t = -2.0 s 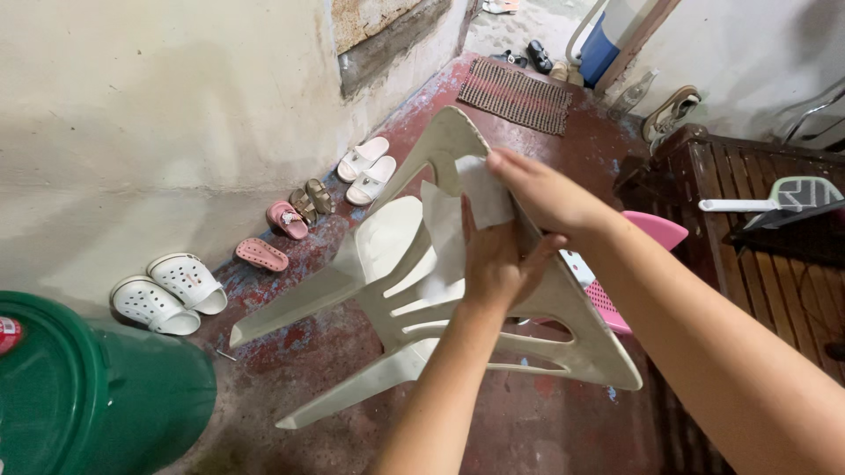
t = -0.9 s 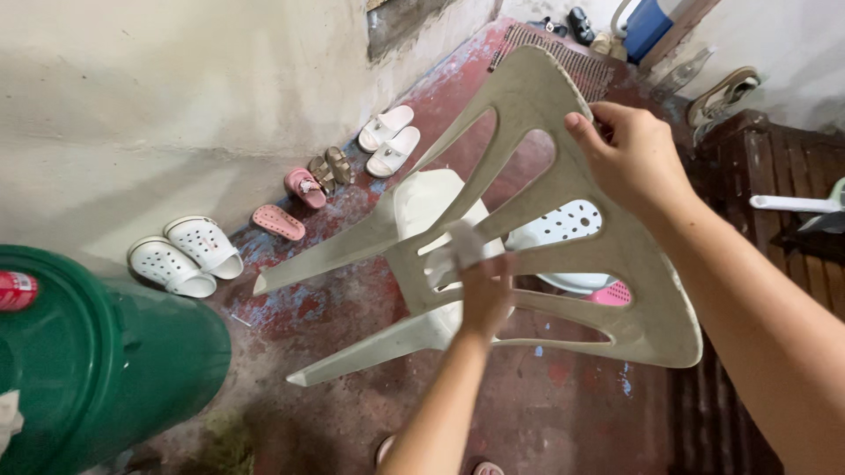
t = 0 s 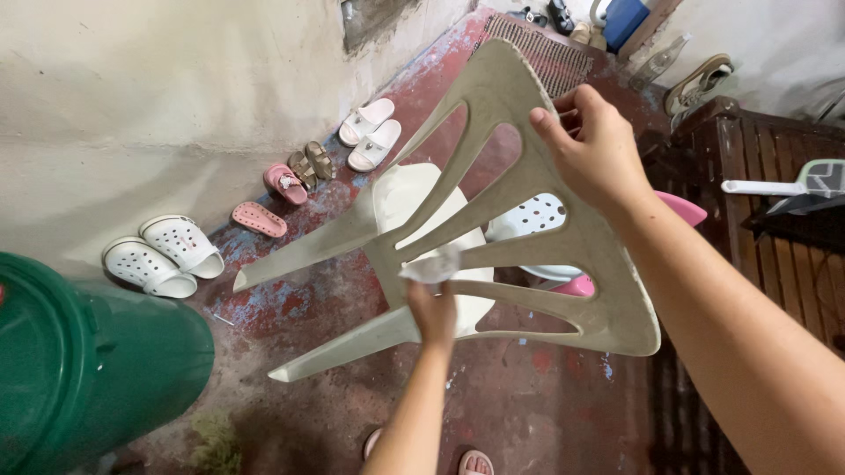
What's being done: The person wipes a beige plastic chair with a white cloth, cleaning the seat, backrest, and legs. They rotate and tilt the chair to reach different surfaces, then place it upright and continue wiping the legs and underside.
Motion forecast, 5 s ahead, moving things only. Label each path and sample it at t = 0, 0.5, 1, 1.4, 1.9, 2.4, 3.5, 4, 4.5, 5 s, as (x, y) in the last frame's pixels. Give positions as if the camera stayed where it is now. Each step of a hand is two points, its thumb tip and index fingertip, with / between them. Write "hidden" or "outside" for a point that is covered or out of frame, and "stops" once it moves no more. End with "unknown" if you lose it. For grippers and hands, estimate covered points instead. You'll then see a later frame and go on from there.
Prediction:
beige plastic chair: (425, 231) (436, 231) (440, 228) (425, 209) (408, 217) (392, 220) (410, 229) (410, 224) (415, 229) (412, 244)
white cloth: (430, 267) (544, 262) (505, 213) (506, 230) (468, 239) (422, 214) (498, 299) (466, 286) (425, 293) (460, 290)
left hand: (447, 271)/(440, 261) (571, 275)/(563, 257) (522, 230)/(497, 203) (519, 258)/(515, 225) (473, 253)/(472, 242) (436, 227)/(428, 214) (512, 304)/(500, 288) (481, 303)/(462, 280) (436, 302)/(427, 291) (460, 304)/(471, 296)
right hand: (535, 114)/(556, 117) (543, 108)/(529, 109) (529, 117)/(538, 82) (540, 220)/(531, 212) (535, 214)/(525, 210) (541, 207)/(520, 200) (529, 221)/(516, 186) (543, 211)/(528, 184) (548, 216)/(531, 188) (548, 230)/(528, 202)

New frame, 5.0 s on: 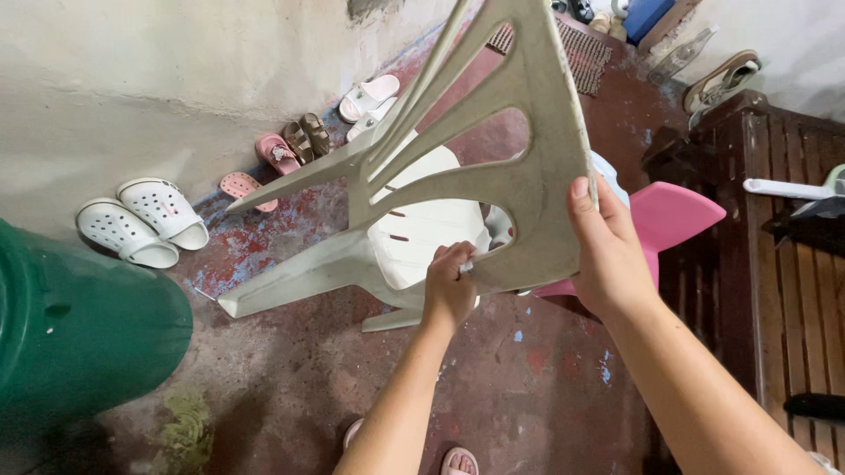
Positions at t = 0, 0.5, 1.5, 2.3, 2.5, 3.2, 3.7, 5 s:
beige plastic chair: (416, 195) (415, 173) (398, 178) (389, 222) (407, 234) (408, 242) (431, 250) (416, 254)
white cloth: (466, 261) (475, 215) (450, 226) (452, 291) (391, 251) (381, 244) (365, 246) (376, 269)
left hand: (465, 277)/(478, 268) (482, 246)/(477, 213) (477, 250)/(450, 220) (453, 295)/(456, 299) (403, 256)/(405, 251) (394, 257)/(388, 247) (386, 246)/(374, 242) (382, 277)/(384, 264)
right hand: (578, 180)/(553, 153) (553, 164)/(530, 167) (546, 120)/(531, 130) (615, 94)/(573, 66) (578, 112)/(579, 81) (570, 176)/(624, 71) (535, 185)/(560, 109) (449, 276)/(444, 255)

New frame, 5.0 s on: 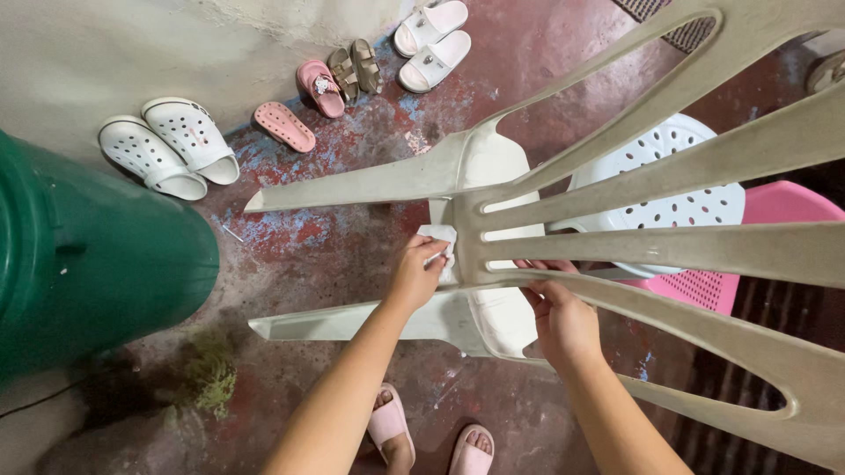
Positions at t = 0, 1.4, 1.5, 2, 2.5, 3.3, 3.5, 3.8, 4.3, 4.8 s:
beige plastic chair: (499, 244) (484, 249) (484, 249) (496, 244) (492, 269) (477, 270) (466, 277) (470, 264) (469, 273) (435, 257)
white cloth: (438, 245) (396, 284) (403, 279) (425, 273) (404, 269) (429, 276) (370, 288) (393, 301) (406, 280) (372, 288)
left hand: (444, 257)/(448, 241) (403, 304)/(399, 292) (409, 301)/(405, 288) (429, 296)/(422, 283) (410, 293)/(402, 278) (425, 296)/(425, 279) (388, 304)/(386, 287) (399, 316)/(395, 302) (395, 290)/(402, 278) (349, 302)/(365, 284)
right hand: (537, 281)/(534, 252) (521, 282)/(526, 254) (515, 281)/(520, 253) (513, 392)/(505, 369) (532, 367)/(527, 349) (530, 306)/(545, 287) (534, 300)/(542, 280) (546, 265)/(613, 272) (506, 271)/(608, 301) (484, 248)/(571, 267)

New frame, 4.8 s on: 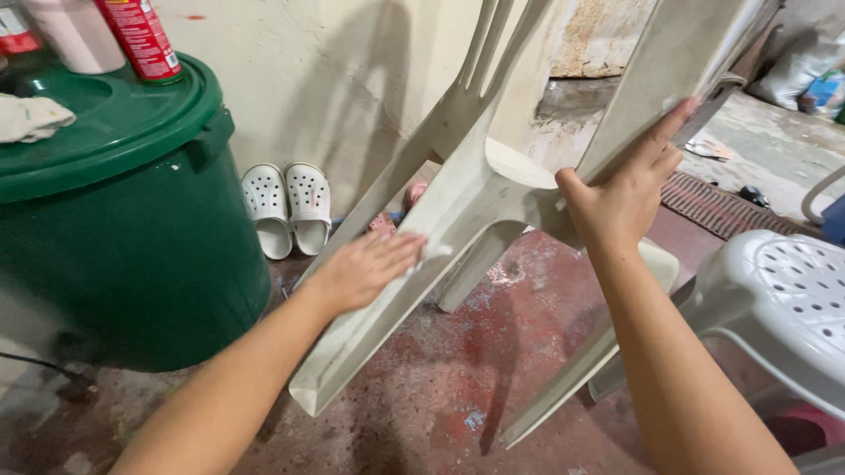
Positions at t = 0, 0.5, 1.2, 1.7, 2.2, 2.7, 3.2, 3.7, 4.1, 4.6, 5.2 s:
beige plastic chair: (515, 178) (491, 174) (497, 174) (479, 174) (484, 169) (495, 173) (461, 178) (485, 189) (499, 167) (476, 187) (470, 246)
white cloth: (429, 251) (392, 278) (456, 270) (425, 247) (408, 281) (422, 284) (417, 331) (401, 365) (400, 387) (391, 246) (361, 282)
left hand: (398, 266)/(422, 242) (386, 315)/(398, 283) (453, 307)/(455, 276) (436, 281)/(426, 253) (406, 321)/(413, 283) (430, 320)/(425, 291) (390, 357)/(404, 345) (373, 389)/(388, 375) (410, 421)/(403, 383) (393, 287)/(401, 245) (376, 336)/(363, 282)
right hand: (573, 179)/(699, 107) (548, 170)/(635, 109) (544, 163)/(616, 98) (518, 165)/(579, 107) (436, 245)/(431, 190) (452, 221)/(467, 205) (449, 215)/(456, 205) (462, 218)/(472, 207) (463, 214)/(473, 203) (425, 290)/(445, 251) (529, 327)/(518, 288)

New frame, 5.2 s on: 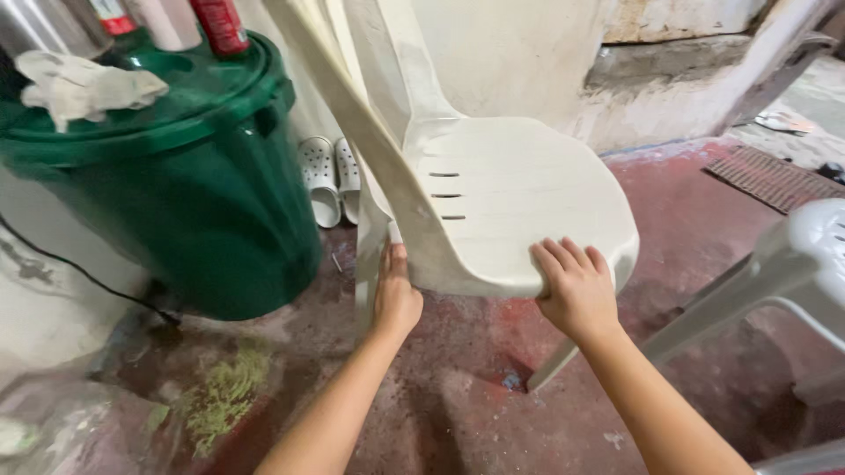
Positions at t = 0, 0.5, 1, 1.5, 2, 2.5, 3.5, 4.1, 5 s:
beige plastic chair: (495, 205) (528, 220) (499, 235) (508, 237) (504, 232) (510, 236) (499, 235) (507, 236) (508, 248)
white cloth: (393, 234) (391, 242) (391, 263) (475, 295) (446, 347) (442, 361) (488, 318) (485, 276) (468, 392)
left hand: (403, 284)/(395, 233) (430, 276)/(394, 241) (456, 260)/(398, 252) (478, 328)/(477, 287) (436, 364)/(459, 332) (449, 394)/(458, 369) (470, 361)/(479, 323) (478, 336)/(471, 286) (440, 424)/(454, 397)
right hand: (546, 285)/(537, 246) (599, 309)/(631, 269) (564, 339)/(536, 326) (518, 321)/(484, 306) (530, 308)/(487, 297) (535, 305)/(489, 303) (528, 301)/(492, 301) (519, 317)/(493, 305) (538, 309)/(501, 306)

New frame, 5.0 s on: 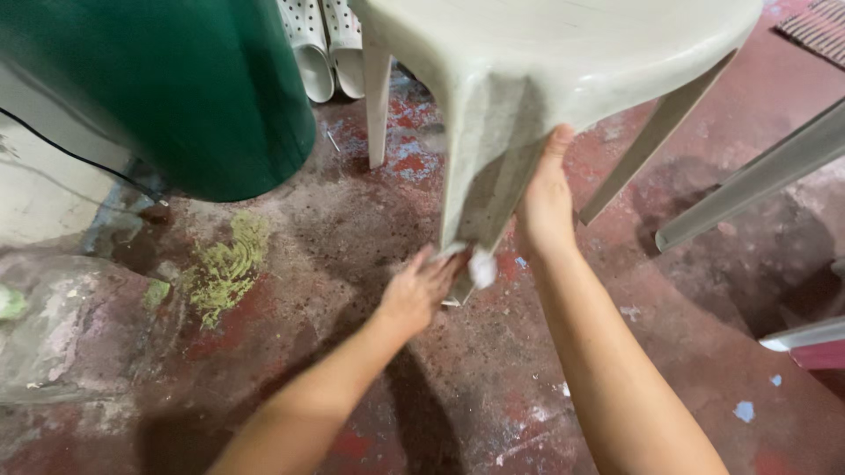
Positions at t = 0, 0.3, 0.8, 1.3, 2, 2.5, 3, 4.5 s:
beige plastic chair: (535, 59) (544, 34) (510, 26) (554, 4) (578, 15) (559, 10) outside (504, 71)
white cloth: (471, 265) (442, 229) (436, 167) (492, 134) (411, 248) (415, 264) (465, 168) (314, 113)
left hand: (438, 297)/(456, 271) (461, 258)/(441, 205) (454, 162)/(444, 149) (486, 205)/(487, 160) (396, 271)/(413, 258) (395, 274)/(406, 257) (428, 191)/(449, 168) (344, 162)/(319, 128)
right hand: (570, 138)/(518, 155) (599, 95)/(528, 113) (508, 115)/(488, 119) (540, 64)/(520, 70) (561, 52)/(554, 54) (532, 48)/(522, 52) (501, 80)/(493, 88) (509, 312)/(485, 247)

